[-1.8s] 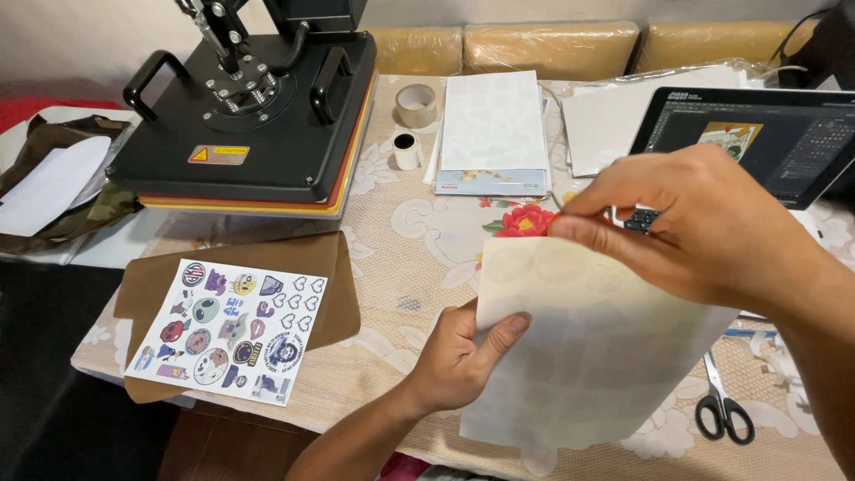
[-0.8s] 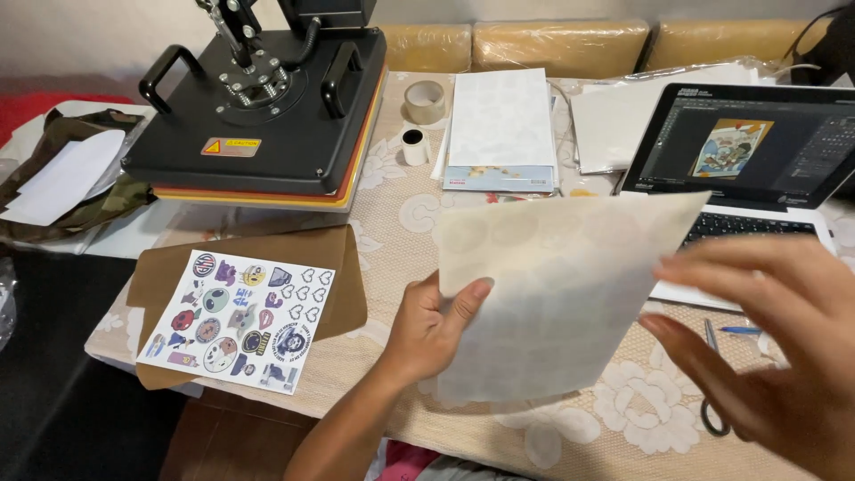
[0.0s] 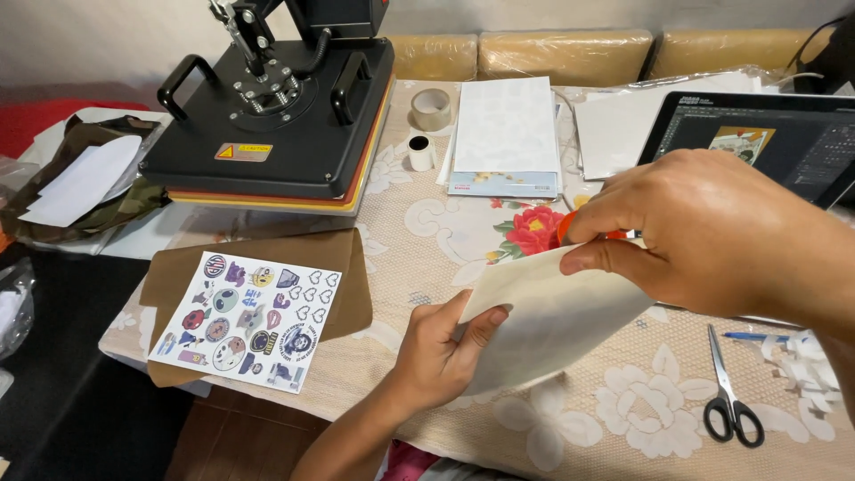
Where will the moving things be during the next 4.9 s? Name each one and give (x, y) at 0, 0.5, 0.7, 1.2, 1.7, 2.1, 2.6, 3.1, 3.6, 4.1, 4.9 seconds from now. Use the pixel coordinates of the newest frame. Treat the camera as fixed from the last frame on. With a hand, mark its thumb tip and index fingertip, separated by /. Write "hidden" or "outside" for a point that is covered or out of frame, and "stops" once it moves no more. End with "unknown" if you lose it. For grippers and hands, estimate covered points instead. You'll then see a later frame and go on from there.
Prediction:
white transfer sheet with faint prints: (550, 318) (519, 341) (489, 332) (476, 306) (469, 276) (479, 319) stops
small white tape strip: hidden hidden hidden hidden hidden hidden hidden hidden (569, 264) (561, 315) (558, 320)
left hand: (497, 317)/(501, 307) (453, 293)/(466, 279) (448, 280)/(450, 286) (429, 272)/(430, 275) (421, 248)/(420, 246) (429, 284)/(426, 277) (433, 294)/(407, 274) (422, 289)/(390, 275) (529, 312)/(523, 285) (550, 315)/(559, 320) (547, 326)/(551, 332)
right hand: (569, 261)/(574, 260) (611, 253)/(607, 237) (554, 272)/(570, 227) (528, 306)/(538, 273) (536, 323)/(542, 290) (552, 356)/(551, 329) (581, 247)/(579, 233) (583, 243)/(579, 233) (582, 260)/(584, 230) (574, 313)/(569, 302) (571, 316)/(565, 311)

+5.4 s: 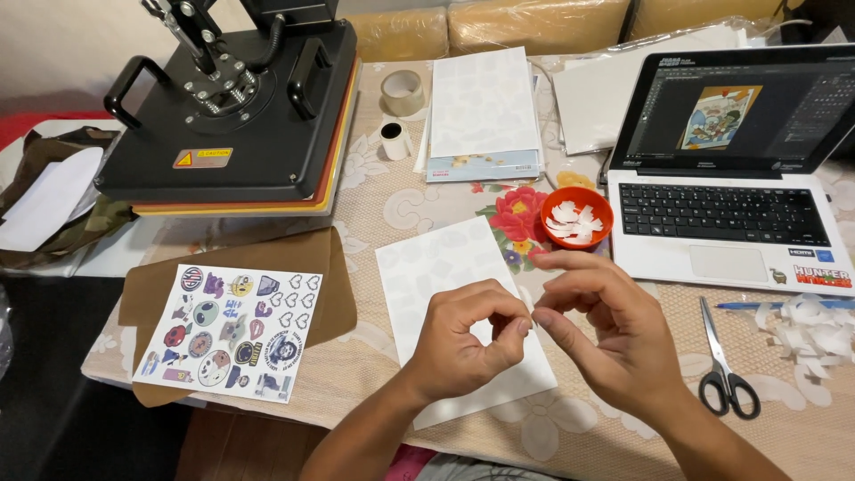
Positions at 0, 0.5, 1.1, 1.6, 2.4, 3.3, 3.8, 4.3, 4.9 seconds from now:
white transfer sheet with faint prints: (464, 321) (464, 321) (464, 321) (464, 321) (464, 321) (467, 318) (457, 315) (462, 317) (457, 342)
small white tape strip: (532, 318) (546, 328) (551, 305) (556, 318) (604, 321) (570, 386) (524, 383) (533, 313) (500, 214)
left hand: (528, 322)/(528, 327) (541, 323)/(542, 327) (534, 314)/(535, 321) (542, 321)/(544, 324) (569, 329)/(568, 333) (435, 286)/(418, 243) (434, 260)/(416, 231) (445, 235)/(449, 226) (459, 249)/(469, 247)
right hand: (543, 319)/(545, 295) (547, 340)/(545, 320) (651, 291)/(630, 287) (562, 330)/(561, 312) (655, 347)/(615, 326) (580, 382)/(546, 371) (528, 376)/(505, 370) (541, 317)/(524, 306) (506, 213)/(498, 205)

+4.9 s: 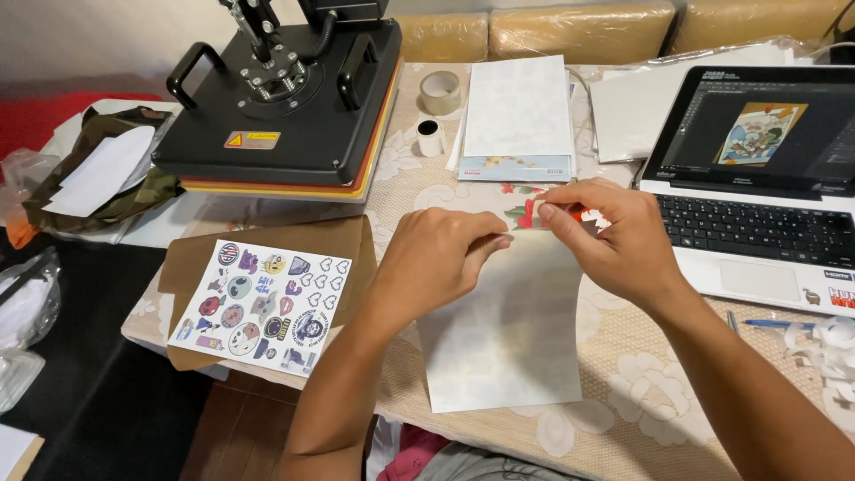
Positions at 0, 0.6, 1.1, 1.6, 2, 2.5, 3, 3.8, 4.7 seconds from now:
white transfer sheet with faint prints: (500, 318) (501, 322) (500, 323) (497, 324) (497, 327) (497, 328) (494, 329) (497, 327) (503, 298)
small white tape strip: (540, 210) (541, 218) (541, 223) (545, 235) (544, 246) (542, 243) (543, 248) hidden hidden
left hand: (498, 239)/(507, 239) (498, 239)/(507, 235) (499, 243)/(507, 239) (510, 242)/(516, 241) (517, 240)/(516, 245) (527, 243)/(515, 254) (529, 248)/(524, 255) (521, 247)/(528, 247) (424, 218)/(433, 211)
right hand: (546, 209)/(538, 201) (550, 218)/(536, 215) (547, 235)/(539, 222) (551, 237)/(534, 227) (556, 251)/(531, 233) (552, 236)/(535, 226) (544, 259)/(540, 227) (545, 266)/(549, 224) (605, 301)/(596, 292)

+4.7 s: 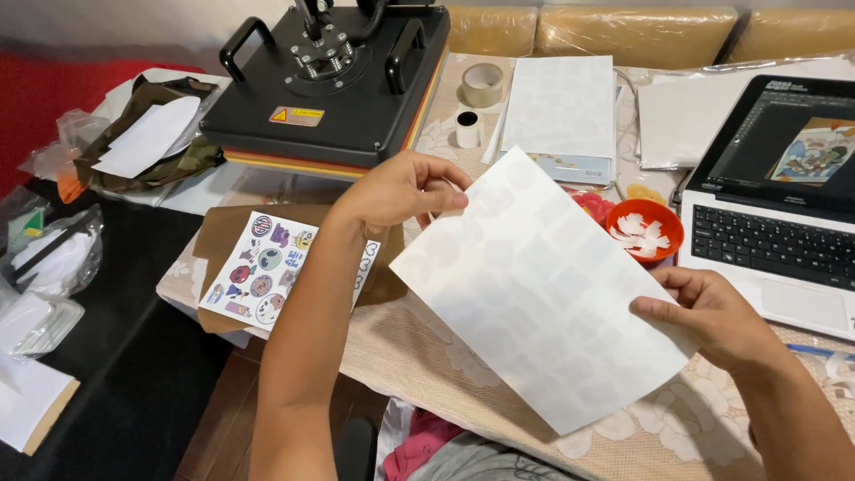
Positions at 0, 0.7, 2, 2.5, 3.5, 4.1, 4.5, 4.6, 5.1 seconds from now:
white transfer sheet with faint prints: (542, 289) (539, 342) (536, 350) stops
small white tape strip: hidden hidden (635, 214) (601, 253) (640, 290) (688, 368) (695, 400) (693, 402) (684, 411)
left hand: (465, 204)/(473, 199) (470, 284)/(463, 274) (457, 280)/(448, 269) (590, 289)/(585, 277) (594, 302)/(596, 303) (617, 314)/(619, 317) (635, 334)/(636, 336) (629, 332)/(631, 333) (484, 299)/(488, 250)
right hand: (637, 306)/(629, 296) (616, 315)/(617, 299) (640, 220)/(641, 199) (605, 265)/(613, 229) (675, 292)/(660, 285) (706, 351)/(662, 316) (713, 380)/(658, 336) (731, 368)/(699, 330) outside

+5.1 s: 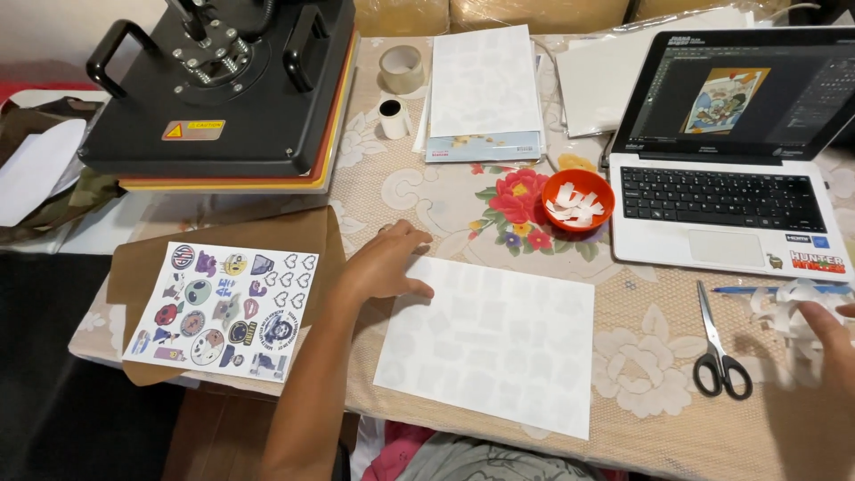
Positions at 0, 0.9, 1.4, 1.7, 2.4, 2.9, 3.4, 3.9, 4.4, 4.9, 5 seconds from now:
white transfer sheet with faint prints: (488, 345) (488, 344) (493, 336) (494, 333) (481, 303) (486, 301) (489, 315) (479, 327) (494, 338) stops
small white tape strip: (629, 379) (622, 386) (623, 360) (563, 300) (455, 246) (458, 252) (465, 266) hidden hidden hidden hidden
left hand: (430, 298)/(428, 245) (427, 299)/(419, 261) (433, 272)/(429, 255) (427, 261)/(419, 256) (404, 283)/(412, 268) (408, 280)/(412, 260) (423, 293)/(426, 272) (424, 289)/(424, 269) (430, 300)/(432, 276) (436, 307)/(440, 285) (438, 308)/(441, 287)
right hand: (788, 315)/(828, 303) (624, 367)/(595, 362) (630, 345)/(608, 331) (582, 289)/(571, 275) (471, 230)/(456, 218) (477, 252)/(460, 244) (480, 284)/(464, 262) (481, 285)/(471, 260) (495, 262)/(469, 252) (493, 288)/(470, 246) (491, 300)/(475, 256)

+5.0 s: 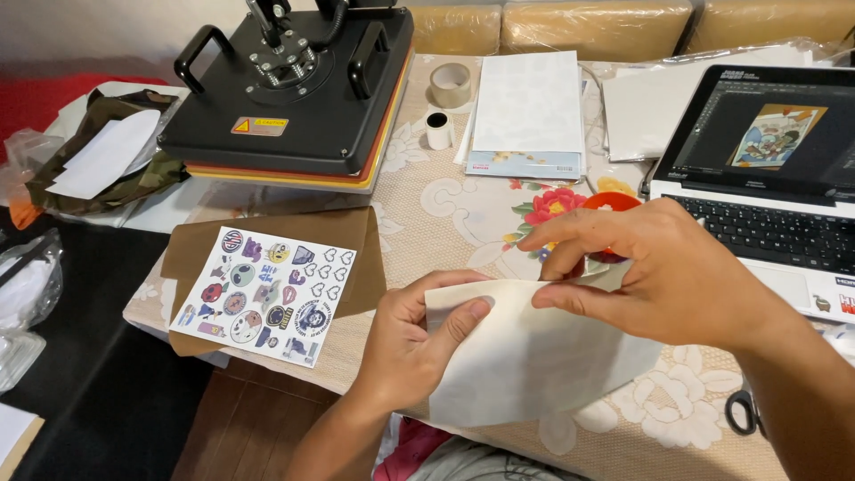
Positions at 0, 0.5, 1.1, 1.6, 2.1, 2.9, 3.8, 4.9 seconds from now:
white transfer sheet with faint prints: (541, 345) (541, 326) (530, 284) (544, 259) (544, 282) (580, 282) (559, 334) (527, 342)
left hand: (486, 305)/(489, 286) (486, 296)/(491, 276) (461, 256)/(468, 236) (420, 200)/(426, 185) (423, 216)/(437, 204) (457, 316)/(442, 318) (448, 291)/(444, 304) (481, 274)/(459, 260)
right hand: (540, 301)/(527, 259) (534, 286)/(538, 276) (570, 242)/(549, 206) (660, 236)/(659, 173) (645, 291)/(641, 270) (675, 299)/(680, 286) (648, 347)/(646, 327) (643, 278)/(647, 270)

